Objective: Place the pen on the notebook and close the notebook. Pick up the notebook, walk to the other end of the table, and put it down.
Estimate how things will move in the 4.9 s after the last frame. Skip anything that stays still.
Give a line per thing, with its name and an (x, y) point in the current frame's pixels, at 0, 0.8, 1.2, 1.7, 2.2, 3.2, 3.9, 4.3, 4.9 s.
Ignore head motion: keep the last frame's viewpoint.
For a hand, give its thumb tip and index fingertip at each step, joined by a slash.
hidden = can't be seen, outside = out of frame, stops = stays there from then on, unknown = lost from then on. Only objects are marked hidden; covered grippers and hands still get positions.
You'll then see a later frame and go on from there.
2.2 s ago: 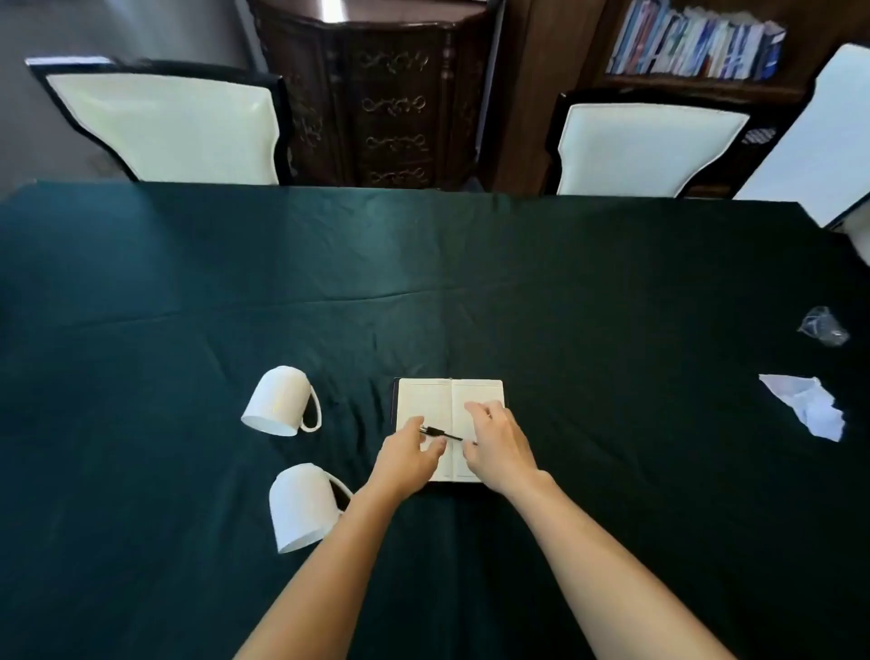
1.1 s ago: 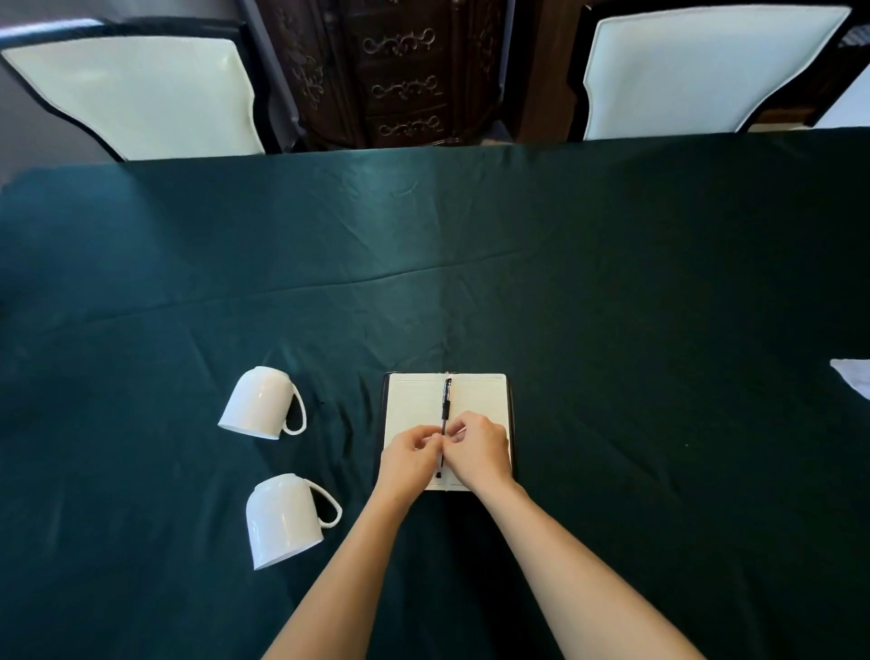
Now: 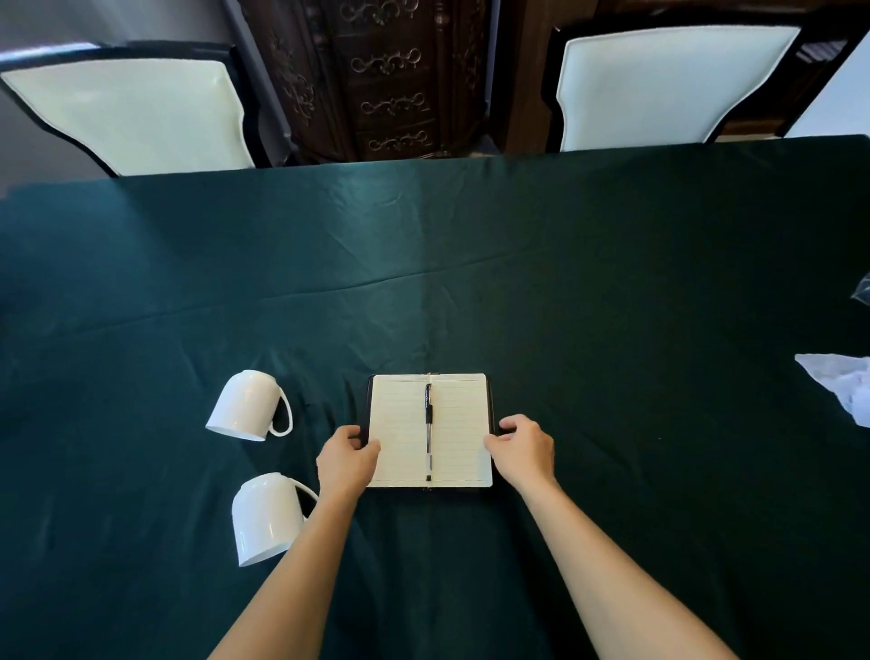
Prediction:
brown leather notebook: (430, 430) (471, 421) (462, 440) (439, 565) outside hidden hidden hidden hidden
left hand: (374, 441)/(360, 430) (477, 470)/(465, 440) (448, 463)/(437, 436) (403, 592)/(397, 524) unknown
right hand: (492, 437)/(502, 424) (487, 426)/(491, 433) (470, 445)/(480, 464) (471, 592)/(480, 559) outside unknown

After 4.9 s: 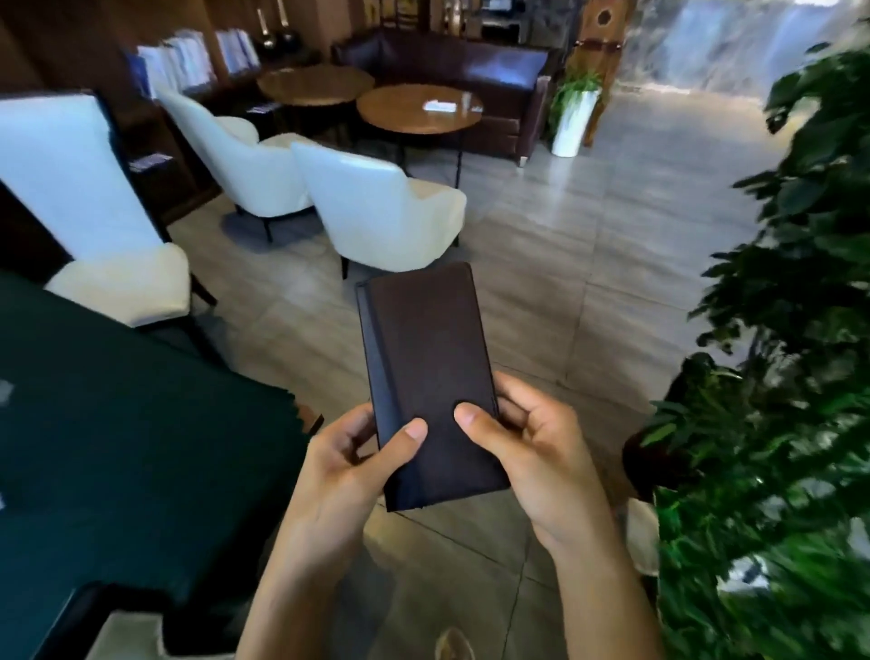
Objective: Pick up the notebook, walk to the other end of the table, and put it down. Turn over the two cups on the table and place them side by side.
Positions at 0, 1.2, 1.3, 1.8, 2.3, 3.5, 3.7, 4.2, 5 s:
brown leather notebook: (432, 386) (194, 413) (199, 418) (211, 412) (212, 412) hidden hidden hidden hidden
left hand: (415, 421)/(422, 404) (207, 426)/(192, 434) (209, 430)/(195, 442) (228, 422)/(211, 444) (192, 427)/(176, 453) unknown
right hand: (465, 409)/(459, 378) (222, 418)/(223, 408) (224, 422)/(225, 414) (239, 414)/(245, 402) (220, 411)/(207, 376) unknown

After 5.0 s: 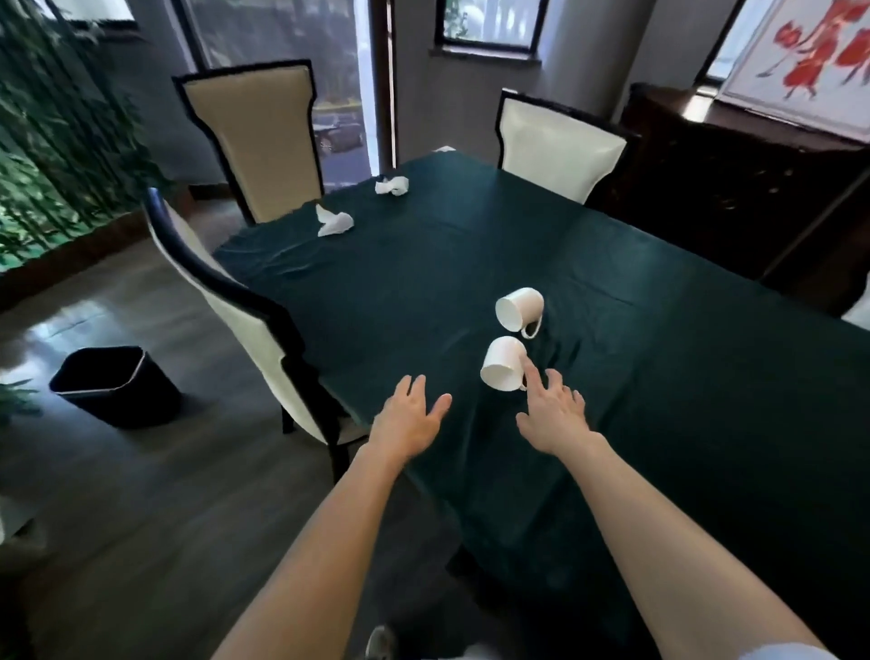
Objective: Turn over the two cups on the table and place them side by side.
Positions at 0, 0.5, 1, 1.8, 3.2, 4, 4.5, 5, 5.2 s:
white mug: (504, 363) (504, 363) (507, 360) (432, 369) (406, 361) stops
white mug: (519, 309) (519, 309) (519, 309) (519, 309) (519, 309) (522, 308) (510, 321) (472, 374) (458, 382)
left hand: (446, 394)/(417, 375) (479, 362)/(464, 361) (494, 354)/(499, 355) (423, 346)/(430, 348) (463, 290)/(465, 297) (514, 293)/(516, 301) (499, 294)/(505, 302) (443, 368)/(457, 356) (435, 396)/(446, 379)
right hand: (526, 415)/(530, 355) (532, 392)/(543, 361) (524, 378)/(526, 355) (434, 376)/(426, 386) (489, 331)/(509, 337) (527, 325)/(545, 304) (507, 336)/(509, 336) (453, 390)/(461, 393) (441, 400)/(444, 402)

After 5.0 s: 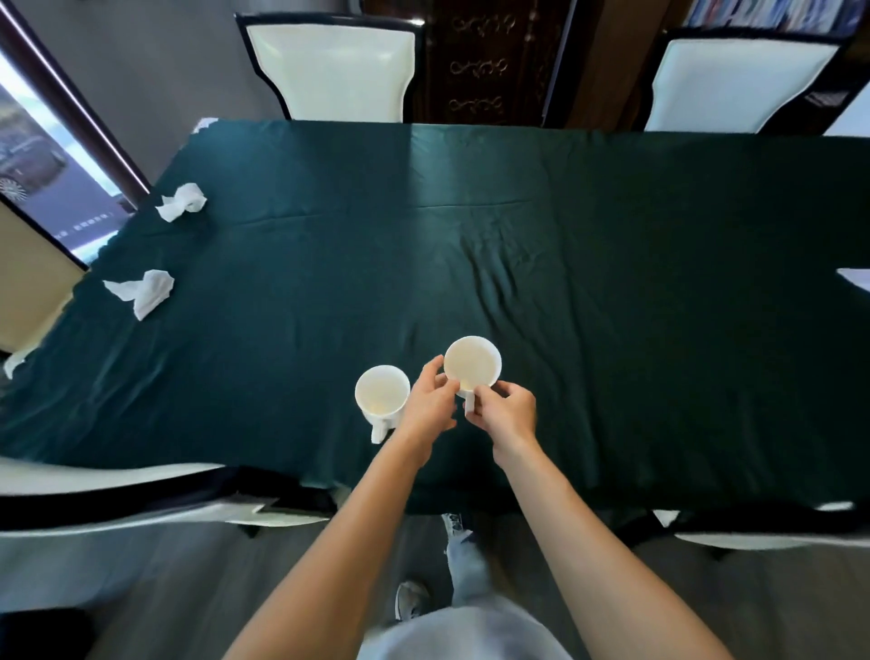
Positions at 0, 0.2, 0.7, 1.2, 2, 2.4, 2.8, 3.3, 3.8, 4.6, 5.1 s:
white mug: (383, 395) (383, 395) (383, 395) (383, 396) (382, 397) (370, 370) (192, 318) outside outside (25, 315) (70, 365)
white mug: (472, 365) (467, 383) (462, 383) (459, 385) (460, 386) (444, 360) (328, 308) outside outside (89, 324) (127, 367)
left hand: (456, 382)/(452, 359) (474, 417)/(459, 390) (464, 412)/(461, 392) (384, 429)/(393, 418) (396, 424)/(404, 428) (373, 404)/(387, 412) (123, 429)/(162, 430) outside outside outside outside
right hand: (473, 395)/(473, 390) (472, 414)/(467, 411) (469, 413)/(463, 413) (478, 415)/(476, 408) (456, 415)/(445, 422) (445, 391)/(428, 411) (293, 394)/(252, 425) outside outside (29, 329)/(13, 348) (59, 383)/(61, 393)

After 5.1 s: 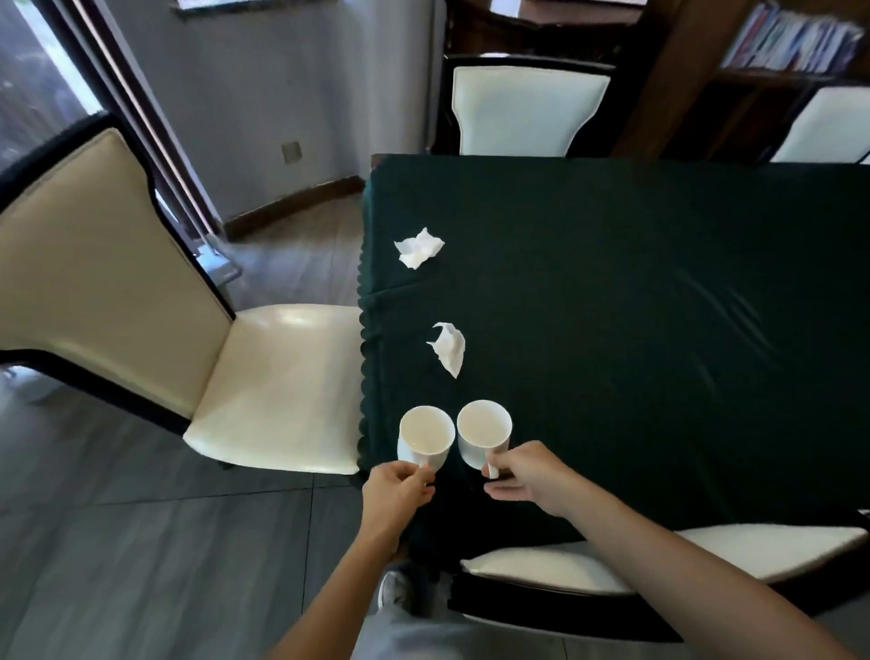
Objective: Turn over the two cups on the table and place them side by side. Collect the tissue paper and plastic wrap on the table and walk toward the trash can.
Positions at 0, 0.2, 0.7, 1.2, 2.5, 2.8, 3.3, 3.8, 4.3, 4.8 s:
white mug: (426, 435) (430, 446) (419, 452) stops
crumpled white tissue: (449, 348) (449, 348) (449, 348) (449, 348) (430, 317) (419, 308) (417, 326) (415, 327) (415, 294) (445, 246)
crumpled white tissue: (419, 248) (419, 248) (419, 248) (419, 248) (419, 248) (419, 248) (415, 248) (421, 236) (452, 172) (490, 166)
left hand: (428, 470)/(435, 479) (431, 483)/(436, 499) (422, 502)/(415, 510) (425, 348)/(421, 347) (431, 317)/(436, 322) (422, 311)/(431, 306) (411, 316)/(421, 317) (410, 317)/(421, 318) (412, 286)/(421, 282) (440, 237)/(439, 234)
right hand: (487, 459)/(486, 469) (486, 481)/(490, 484) (533, 490)/(529, 492) (503, 365)/(497, 363) (439, 294)/(434, 293) (429, 301)/(422, 302) (431, 258)/(420, 257) (436, 249)/(434, 251) (475, 184)/(469, 190) (523, 179)/(507, 172)

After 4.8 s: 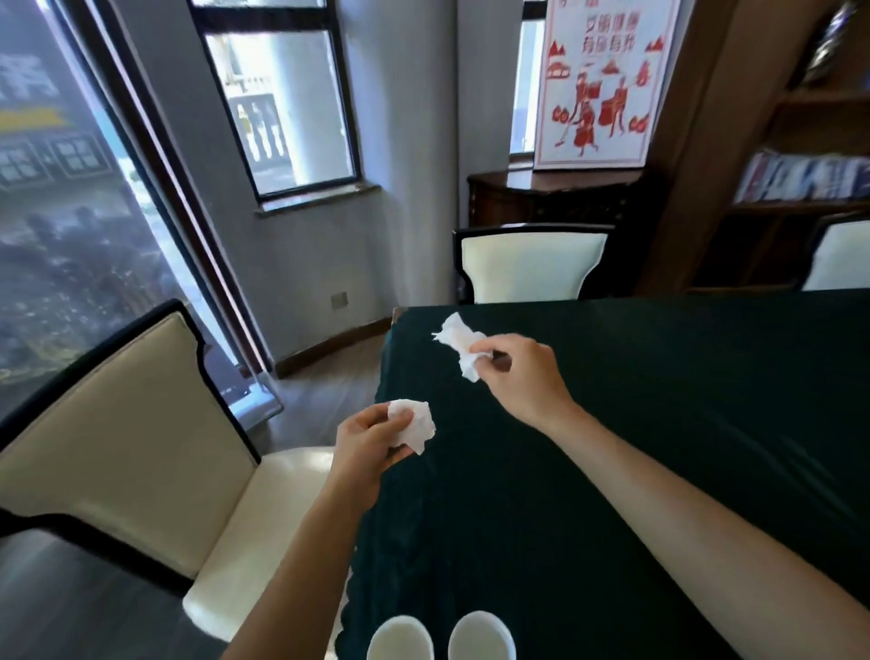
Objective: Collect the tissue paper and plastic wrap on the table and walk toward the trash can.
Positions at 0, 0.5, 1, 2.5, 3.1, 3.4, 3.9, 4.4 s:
crumpled white tissue: (413, 425) (545, 560) hidden hidden hidden hidden outside outside
crumpled white tissue: (462, 343) (564, 483) outside hidden hidden hidden outside outside
left hand: (409, 416)/(411, 411) (553, 528)/(576, 536) unknown
right hand: (485, 361)/(471, 354) (579, 550)/(568, 538) outside unknown

